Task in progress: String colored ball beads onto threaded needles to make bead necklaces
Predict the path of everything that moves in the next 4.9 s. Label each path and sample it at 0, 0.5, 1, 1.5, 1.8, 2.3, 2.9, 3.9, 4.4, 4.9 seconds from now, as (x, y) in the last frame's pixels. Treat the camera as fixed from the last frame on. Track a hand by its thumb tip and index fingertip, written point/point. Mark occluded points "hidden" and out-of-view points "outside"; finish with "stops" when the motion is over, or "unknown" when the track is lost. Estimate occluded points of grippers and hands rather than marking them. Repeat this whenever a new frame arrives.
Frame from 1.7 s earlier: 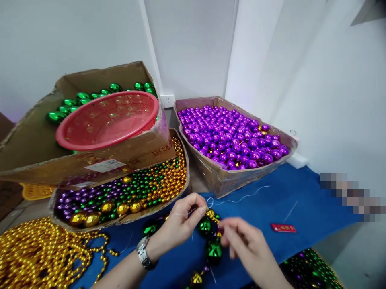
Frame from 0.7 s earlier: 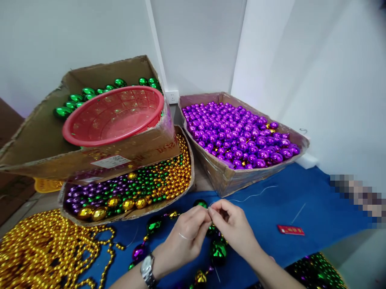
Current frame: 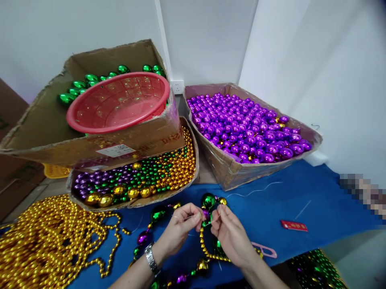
left hand: (201, 215)/(200, 222) (199, 211)/(197, 212) (193, 213)/(195, 220) (196, 222)/(206, 213) (183, 220)/(182, 227) (186, 215)/(182, 224) (199, 207)/(198, 215) (199, 208)/(197, 218) (193, 208)/(192, 213) (194, 208)/(190, 221)
right hand: (218, 211)/(217, 216) (212, 202)/(210, 209) (202, 207)/(204, 212) (204, 214)/(205, 222) (220, 197)/(220, 205) (222, 197)/(225, 208) (202, 196)/(196, 192) (197, 212)/(193, 217) (222, 202)/(218, 209) (228, 198)/(228, 208)

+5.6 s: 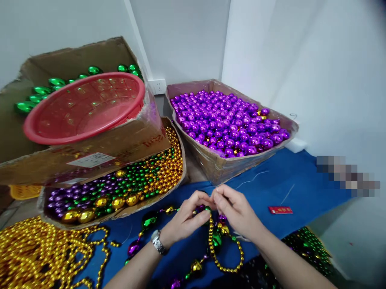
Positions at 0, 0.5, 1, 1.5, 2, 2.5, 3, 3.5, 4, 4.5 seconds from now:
green, purple and gold bead necklace: (199, 242) (214, 239) (206, 237) (207, 238) (209, 241) (211, 231) (215, 228) (211, 237) stops
pink thread snips: (239, 237) (239, 237) (241, 211) (222, 210) (222, 212) (244, 223) (254, 227) stops
red lighter: (280, 210) (280, 210) (280, 210) (280, 210) (280, 210) (280, 210) (274, 205) (232, 206) (229, 208) (227, 208)
left hand: (210, 212)/(212, 204) (214, 213)/(222, 208) (210, 213)/(214, 194) (212, 216)/(218, 195) (214, 218)/(220, 197) (210, 212)/(217, 191) (212, 209)/(216, 186) (215, 217)/(221, 189) stops
right hand: (214, 196)/(213, 205) (243, 226)/(241, 218) (245, 212)/(236, 212) (223, 213)/(216, 213) (224, 216)/(218, 218) (248, 225)/(242, 215) (275, 208)/(271, 204) (229, 212)/(227, 208) (221, 207)/(226, 210) (220, 209)/(226, 209)

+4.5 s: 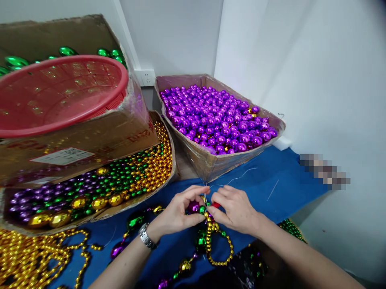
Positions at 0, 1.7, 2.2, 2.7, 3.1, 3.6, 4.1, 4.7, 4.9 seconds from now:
red lighter: (217, 206) hidden hidden outside (227, 211) (225, 205) stops
long white thread: (233, 180) (233, 180) (233, 180) (233, 180) (233, 180) (215, 195) (186, 198) stops

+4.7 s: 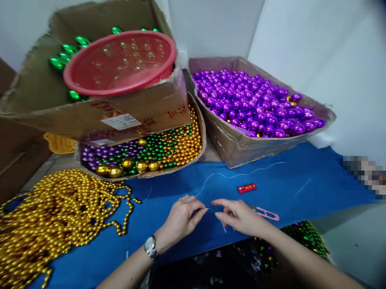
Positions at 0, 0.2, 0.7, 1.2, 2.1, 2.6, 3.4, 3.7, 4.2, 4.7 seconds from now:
long white thread: (208, 179) (205, 177) (206, 177) (203, 180) (213, 173) (212, 173) (208, 175) (206, 177) stops
left hand: (206, 210)/(206, 213) (205, 212)/(206, 215) (195, 204)/(197, 200) (167, 180)/(171, 177) (199, 193)/(200, 200) (199, 193)/(198, 194) (197, 197)/(194, 186) (194, 197)/(193, 201) (193, 197)/(195, 201) (192, 198)/(192, 204)
right hand: (217, 215)/(210, 207) (216, 202)/(209, 200) (215, 194)/(218, 182) (211, 202)/(211, 189) (202, 206)/(203, 177) (199, 209)/(201, 180) (200, 201)/(196, 204) (209, 188)/(205, 195) (196, 206)/(190, 204) (202, 197)/(199, 201)

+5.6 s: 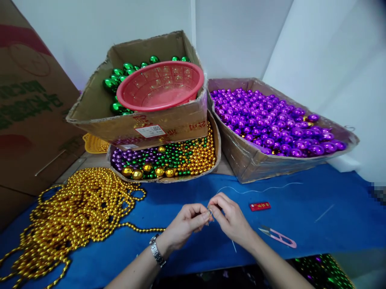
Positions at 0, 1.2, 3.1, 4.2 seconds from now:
short gold bead strand: (142, 230) (142, 230) (189, 226) (188, 249)
long heaped gold bead strand: (83, 210) (83, 210) (64, 222) (89, 212)
left hand: (211, 214)/(210, 222) (206, 207)/(209, 215) (147, 242)/(151, 240) (140, 259)/(141, 261)
right hand: (212, 206)/(210, 212) (211, 208)/(206, 210) (235, 218)/(237, 216) (239, 239)/(240, 243)

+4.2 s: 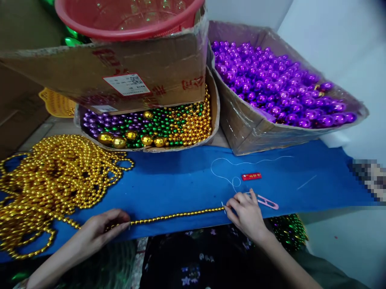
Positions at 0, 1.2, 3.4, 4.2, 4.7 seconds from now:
pink thread snips: (264, 201) (264, 201) (251, 189) (218, 174) (201, 166)
long white thread: (220, 162) (218, 163) hidden (192, 171) (179, 172)
short gold bead strand: (178, 215) (182, 218) (239, 167) stops
long heaped gold bead strand: (57, 183) (52, 185) (66, 173) stops
right hand: (228, 204)/(229, 208) (228, 212)/(228, 210) (253, 191)/(245, 187) (166, 179)/(167, 172) (198, 170)/(198, 163)

